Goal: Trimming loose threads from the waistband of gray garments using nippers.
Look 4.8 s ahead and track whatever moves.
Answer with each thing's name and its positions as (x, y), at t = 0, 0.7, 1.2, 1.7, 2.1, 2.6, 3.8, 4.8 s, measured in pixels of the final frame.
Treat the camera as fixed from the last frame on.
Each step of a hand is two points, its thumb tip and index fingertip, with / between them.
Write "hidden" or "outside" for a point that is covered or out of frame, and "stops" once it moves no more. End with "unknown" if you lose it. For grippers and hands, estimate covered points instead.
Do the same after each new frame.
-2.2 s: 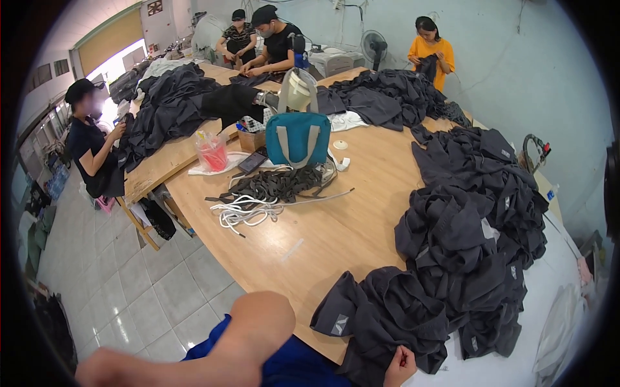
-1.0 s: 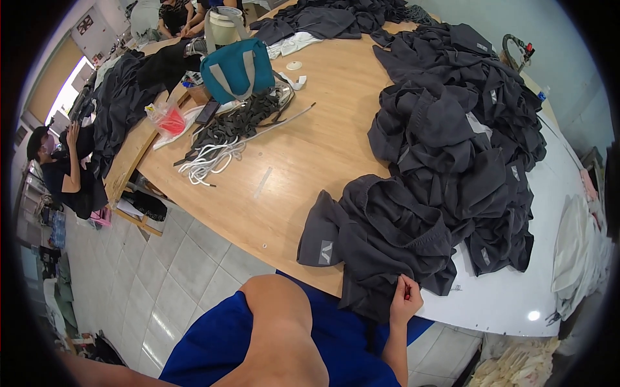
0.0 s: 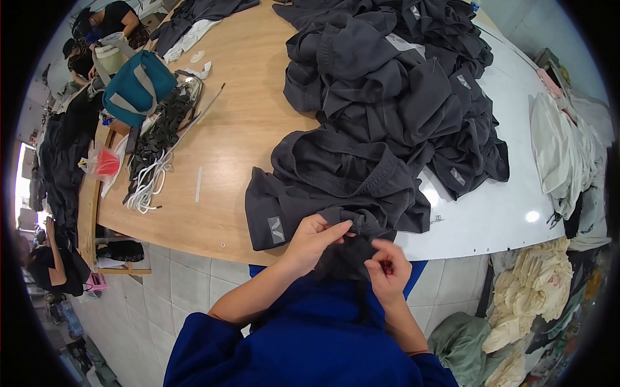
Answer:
red thread nippers: (387, 269) (385, 254) (382, 255) (381, 256) (384, 257) (393, 257) (385, 258) (388, 260)
left hand: (346, 224)/(351, 222) (357, 236)/(363, 228) (357, 237)/(362, 230) (359, 238)/(360, 233) (360, 240)/(362, 233) (356, 234)/(360, 225) (356, 236)/(358, 226) (345, 256)/(349, 253)
right hand: (367, 260)/(377, 246) (367, 247)/(379, 235) (368, 251)/(378, 239) (367, 250)/(378, 238) (369, 249)/(380, 237) (377, 249)/(387, 237) (366, 251)/(379, 238) (372, 249)/(378, 246)

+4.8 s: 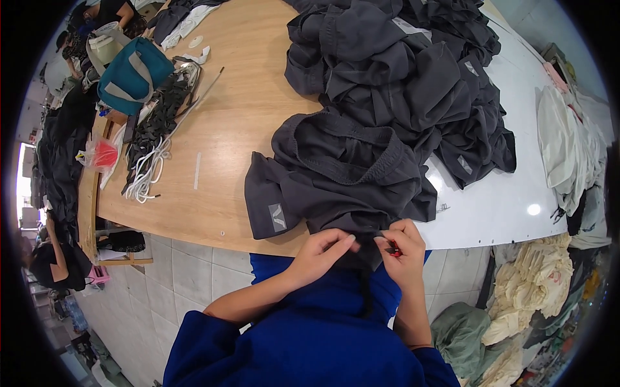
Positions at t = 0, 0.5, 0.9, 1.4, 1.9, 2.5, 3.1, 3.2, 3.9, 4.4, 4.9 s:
red thread nippers: (393, 250) (401, 245) (383, 244) (375, 232) (424, 231) (397, 229) (380, 243) (380, 242) (382, 241) (378, 237) (377, 237)
left hand: (349, 245)/(352, 242) (344, 232)/(350, 212) (301, 220)/(307, 216) (345, 255)/(355, 248) (354, 247)/(353, 229) (316, 204)/(326, 203) (337, 219)/(338, 206) (339, 222)/(342, 207) (343, 226)/(344, 208) stops
right hand: (377, 238)/(383, 234) (384, 240)/(381, 248) (364, 239)/(365, 229) (357, 227)/(357, 224) (424, 216)/(420, 216) (381, 227)/(381, 225) (363, 243)/(372, 224) (363, 241)/(371, 222) (365, 238)/(376, 220) stops

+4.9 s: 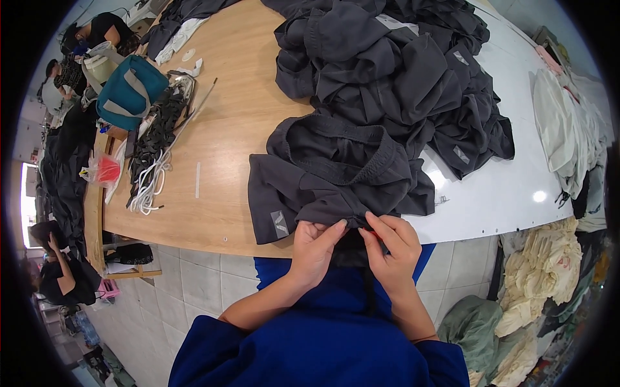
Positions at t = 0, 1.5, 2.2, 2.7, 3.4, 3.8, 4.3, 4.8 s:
red thread nippers: (374, 233) hidden hidden hidden (364, 288) (378, 245) (398, 223) (383, 233)
left hand: (340, 223)/(340, 207) (338, 222)/(341, 209) (336, 221)/(343, 211) (338, 222)/(343, 212) (318, 214)/(343, 213) (317, 210)/(348, 211) (357, 244)/(352, 226) (346, 232)/(345, 241)
right hand: (365, 232)/(372, 216) (364, 233)/(370, 220) (362, 236)/(369, 221) (363, 234)/(367, 221) (342, 271)/(350, 258) (356, 233)/(366, 219) (376, 225)/(370, 226) (359, 230)/(359, 217)

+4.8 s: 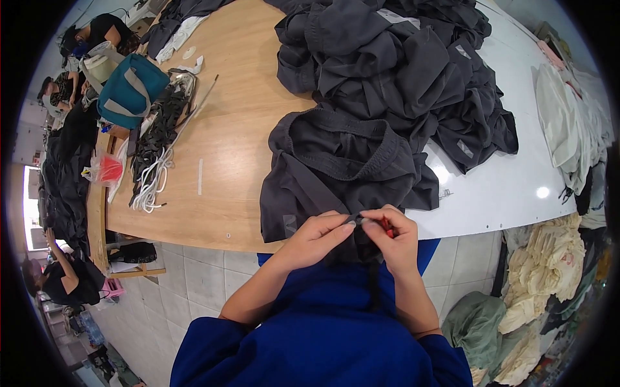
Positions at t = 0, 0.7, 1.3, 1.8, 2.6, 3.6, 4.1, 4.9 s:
red thread nippers: (387, 227) (415, 214) (424, 231) (391, 236) (395, 240) (398, 243) (391, 240) (403, 235)
left hand: (350, 227)/(349, 236) (359, 231)/(358, 229) (350, 217)/(349, 218) (360, 231)/(351, 228) (359, 234)/(353, 231) (351, 224)/(339, 219) (352, 225)/(346, 210) (353, 223)/(348, 203)
right hand: (363, 225)/(363, 212) (411, 204)/(403, 213) (431, 219)/(425, 205) (378, 233)/(383, 220) (382, 234)/(386, 223) (376, 251)/(383, 233) (377, 240)/(388, 222) (377, 240)/(394, 218)

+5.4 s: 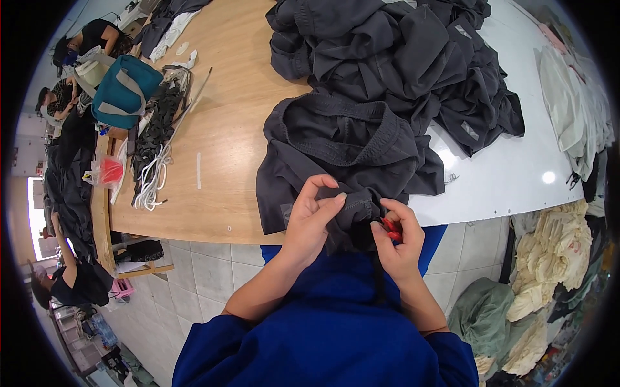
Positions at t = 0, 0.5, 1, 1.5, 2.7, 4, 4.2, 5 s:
dark gray shorts: (337, 165) (339, 167) (340, 165) (340, 167) (340, 169) (336, 172) (341, 171) outside
red thread nippers: (390, 229) (406, 210) (394, 223) (389, 222) (438, 209) (453, 191) (429, 185) hidden
left hand: (342, 199)/(335, 185) (342, 204)/(338, 181) (341, 197)/(335, 173) (344, 203)/(339, 177) (289, 201)/(283, 179) (296, 244)/(310, 230) (300, 180)/(296, 150) unknown
right hand: (370, 228)/(386, 201) (384, 201)/(381, 205) (384, 225)/(390, 215) (371, 224)/(388, 213) (421, 199)/(418, 204) (444, 182)/(435, 173) (420, 176)/(413, 169) unknown

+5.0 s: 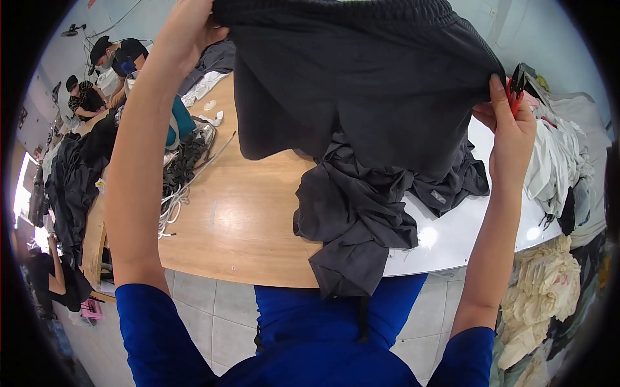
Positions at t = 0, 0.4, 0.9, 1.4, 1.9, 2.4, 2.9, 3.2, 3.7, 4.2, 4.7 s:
dark gray shorts: (358, 77) (348, 92) (326, 219) (334, 224) (323, 232) (324, 235) (324, 237) (322, 235) (316, 238) (315, 243) (318, 249)
red thread nippers: (515, 92) (498, 66) (416, 252) (403, 261) (381, 234) (380, 242) (381, 250) (354, 243) (361, 239) (382, 232) (377, 248)
left hand: outside (233, 21)/(246, 24) (268, 175)/(273, 166) (323, 169)/(314, 169) (346, 253)/(340, 246) (317, 228)/(321, 223) (327, 244)/(318, 238) (325, 261)/(321, 253) (301, 259)/(299, 245) (308, 270)/(316, 265) (335, 272)/(331, 225)
right hand: (495, 80)/(485, 85) (477, 69)/(469, 67) (404, 255)/(396, 248) (389, 258)/(382, 253) (366, 235)/(364, 227) (368, 244)/(368, 242) (373, 240)/(370, 237) (350, 238)/(358, 222) (345, 234)/(349, 220) (373, 224)/(371, 222) (370, 249)/(369, 238)

